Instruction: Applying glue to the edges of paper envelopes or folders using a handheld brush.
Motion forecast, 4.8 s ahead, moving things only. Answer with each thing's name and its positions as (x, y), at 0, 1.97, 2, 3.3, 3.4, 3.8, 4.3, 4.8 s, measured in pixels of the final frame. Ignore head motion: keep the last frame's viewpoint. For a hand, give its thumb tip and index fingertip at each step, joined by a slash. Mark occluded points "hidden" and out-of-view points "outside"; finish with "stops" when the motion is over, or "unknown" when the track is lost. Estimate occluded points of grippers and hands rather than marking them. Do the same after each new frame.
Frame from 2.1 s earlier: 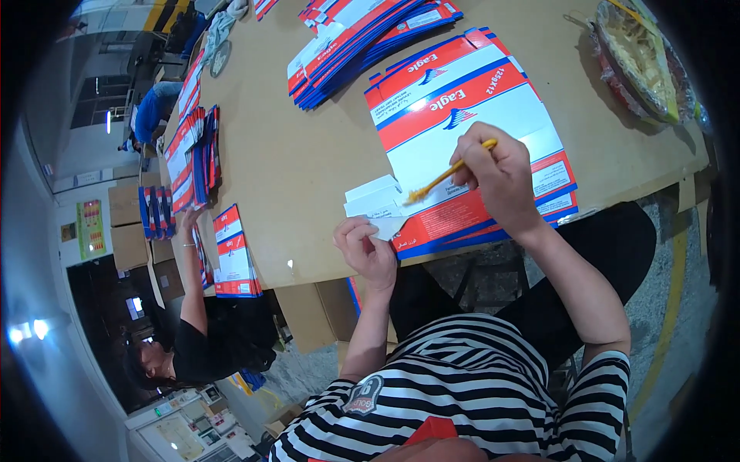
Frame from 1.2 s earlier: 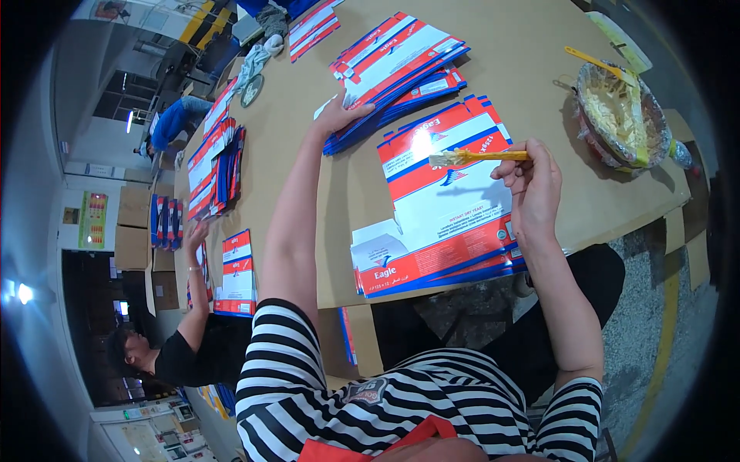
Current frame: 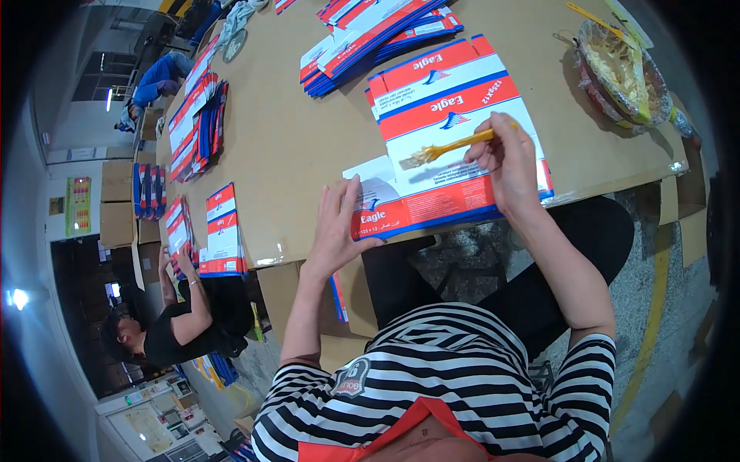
yellow glue brush: (453, 146) (432, 180) (433, 179) (611, 50) (602, 53) (636, 40) (660, 58) (638, 36)
left hand: (379, 241)/(362, 178) (368, 217)/(366, 210) (368, 217)/(366, 210) (365, 200)/(364, 190) (363, 200)/(362, 189) (367, 198)/(364, 188) stops
right hand: (499, 114)/(481, 129) (438, 167)/(443, 172) (439, 167)/(443, 172) (604, 40)/(611, 45) (596, 44)/(605, 48) unknown

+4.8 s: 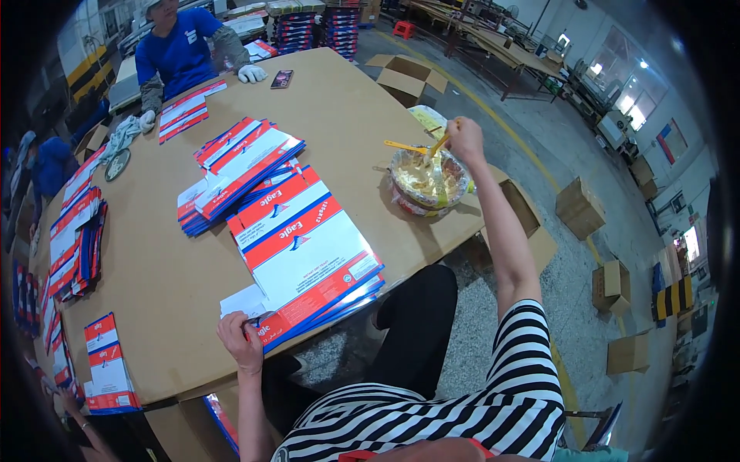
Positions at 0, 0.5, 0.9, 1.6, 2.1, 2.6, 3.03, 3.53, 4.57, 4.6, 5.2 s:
yellow glue brush: (441, 143) (469, 156) (452, 140) (296, 276) (285, 297) (282, 297) (281, 302) (291, 284) stops
left hand: (245, 325)/(243, 316) (245, 325)/(243, 318) (246, 328)/(244, 321) (247, 341)/(247, 335) (250, 341)/(248, 336) (251, 340)/(249, 335) (251, 338)/(250, 334) (250, 341)/(249, 337) (255, 337)/(244, 341) stops
right hand: (448, 120)/(449, 129) (476, 135)/(474, 144) (460, 119)/(459, 129) (292, 265)/(302, 274) (278, 289)/(289, 292) (278, 292)/(289, 293) (278, 297)/(290, 297) (283, 277)/(298, 284) stops

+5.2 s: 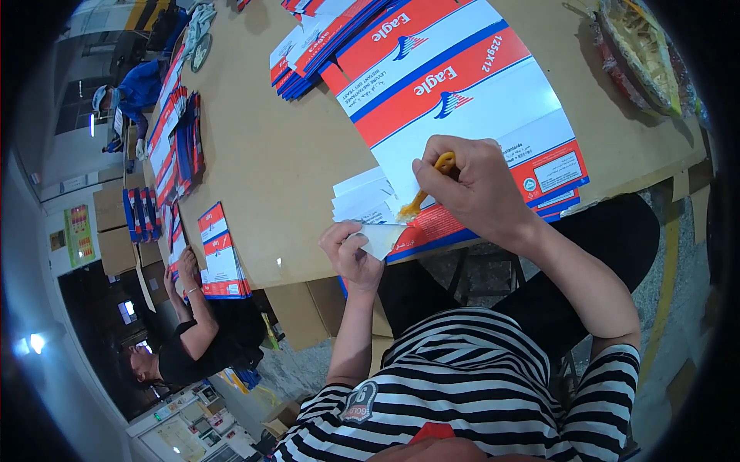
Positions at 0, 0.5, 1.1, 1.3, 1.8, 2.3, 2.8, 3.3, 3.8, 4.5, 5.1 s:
yellow glue brush: (424, 191) (426, 195) (421, 197) (421, 201) (434, 176) (467, 123) (478, 109) (474, 104) (501, 71) (525, 68) (466, 122)
flat red, white and blue Eagle carton: (461, 122) (460, 124) (457, 123) (452, 124) (457, 126) (460, 179) (451, 216) (434, 214) (448, 239) (448, 239) hidden
flat red, white and blue Eagle carton: (324, 21) (324, 21) (324, 21) (324, 21) (324, 21) (324, 21) (324, 21) (324, 21) outside (369, 46) (456, 136)
left hand: (382, 229)/(362, 238) (381, 230)/(362, 240) (381, 229)/(362, 237) (378, 228)/(363, 236) (362, 231)/(359, 232) (385, 209)/(374, 186) (397, 212)/(382, 179) (388, 193)/(385, 178) (346, 42)/(306, 34) (329, 164)/(289, 91) (385, 257)/(363, 183)
right hand: (417, 166)/(433, 182) (414, 175)/(434, 188) (414, 172)/(431, 186) (411, 183)/(430, 195) (434, 155)/(448, 170) (501, 84)/(496, 105) (520, 71)/(511, 88) (512, 70)/(506, 85) (548, 48)/(536, 58) (576, 45)/(565, 61) (512, 85)/(499, 102)

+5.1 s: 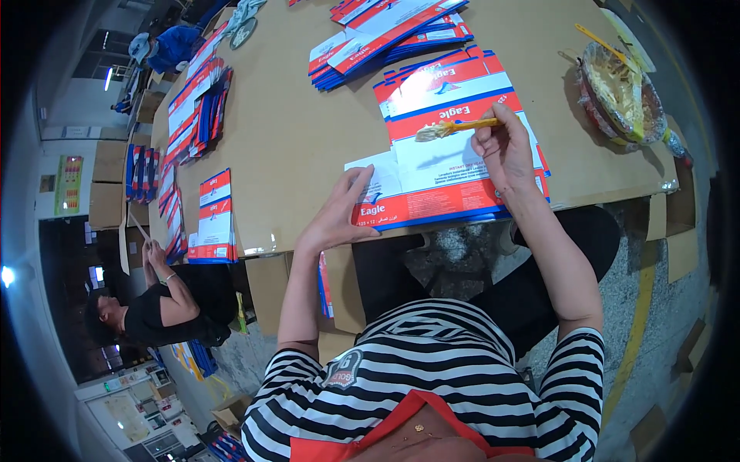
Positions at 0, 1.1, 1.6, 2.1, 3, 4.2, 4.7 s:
yellow glue brush: (462, 126) (441, 156) (426, 172) (420, 184) (418, 186) (417, 179) (412, 191)
flat red, white and blue Eagle carton: (453, 141) (464, 118) (457, 119) stops
left hand: (376, 236)/(370, 168) (365, 199)/(362, 193) (371, 202)/(363, 203) stops
right hand: (501, 103)/(490, 114) (449, 137)/(454, 153) (429, 160)/(440, 172) (424, 174)/(436, 183) (422, 177)/(438, 185) (429, 186)/(427, 174) (421, 195)/(416, 188)

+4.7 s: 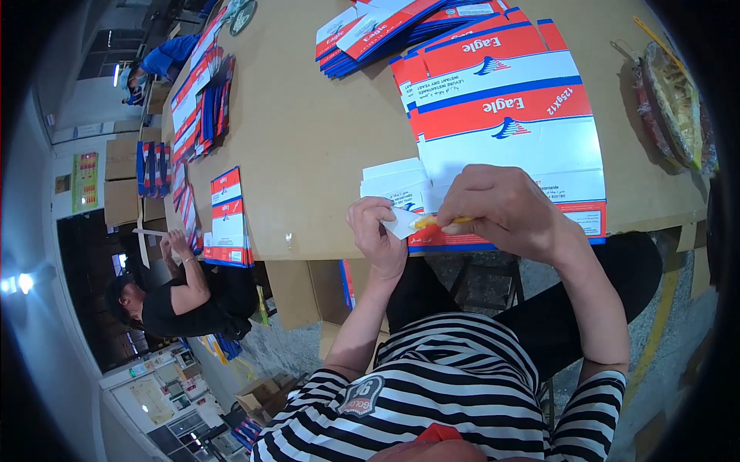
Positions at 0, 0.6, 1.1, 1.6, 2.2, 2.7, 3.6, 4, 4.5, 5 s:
yellow glue brush: (445, 219) (457, 193) (458, 195) (461, 202) (469, 183) (461, 191) (515, 133) (542, 121) (520, 129) (543, 84)
flat red, white and blue Eagle carton: (509, 146) (507, 145) (508, 147) (507, 146) (509, 140) (508, 145) (495, 152) (497, 138) (492, 140) (493, 146)
left hand: (396, 208)/(389, 217) (394, 210)/(378, 223) (394, 210)/(377, 223) (394, 210)/(377, 223) (392, 209)/(377, 222) (393, 209)/(376, 222) (386, 199)/(376, 186) (432, 204)/(420, 175) (448, 230)/(435, 181) (407, 185)/(405, 174)
right hand: (456, 224)/(450, 217) (460, 182)/(466, 183) (460, 182)/(470, 184) (461, 185)/(472, 188) (469, 172)/(477, 175) (464, 179)/(470, 184) (539, 118)/(531, 122) (578, 111)/(568, 109) (553, 112)/(545, 112) (582, 86)/(570, 84)

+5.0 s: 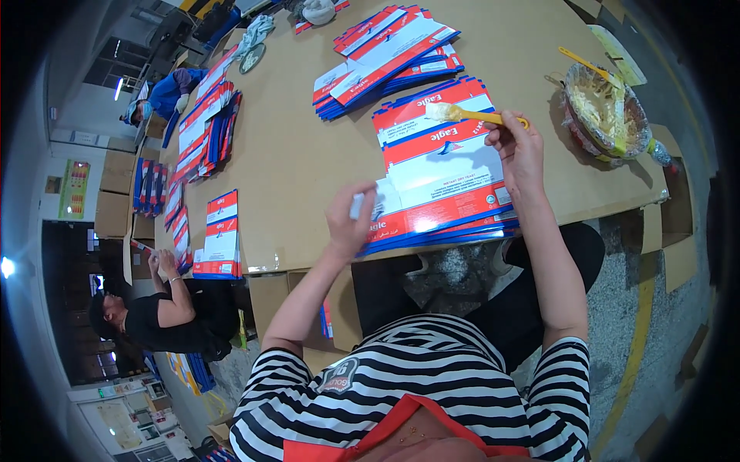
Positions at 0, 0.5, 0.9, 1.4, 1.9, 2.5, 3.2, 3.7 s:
yellow glue brush: (476, 115) (467, 118) (481, 109) (481, 102) (480, 120) (438, 143) (446, 157) (434, 182)
flat red, white and blue Eagle carton: (442, 165) (442, 166) (442, 155) (376, 195) stops
flat red, white and blue Eagle carton: (385, 50) (385, 50) (385, 50) (386, 45) (451, 146) (447, 148) (455, 142) (458, 145)
left hand: (378, 197)/(377, 188) (411, 243)/(402, 225) (393, 221)/(377, 202) (379, 92)/(350, 70) (378, 232)/(375, 163) (409, 246)/(384, 184) (373, 214)/(375, 207) (375, 227)/(372, 221)
right hand: (505, 111)/(498, 112) (497, 111)/(491, 113) (511, 108)/(502, 110) (515, 104)/(505, 105) (524, 110)/(508, 109) (464, 131)/(459, 135) (459, 140)/(456, 151) (434, 180)/(436, 180)

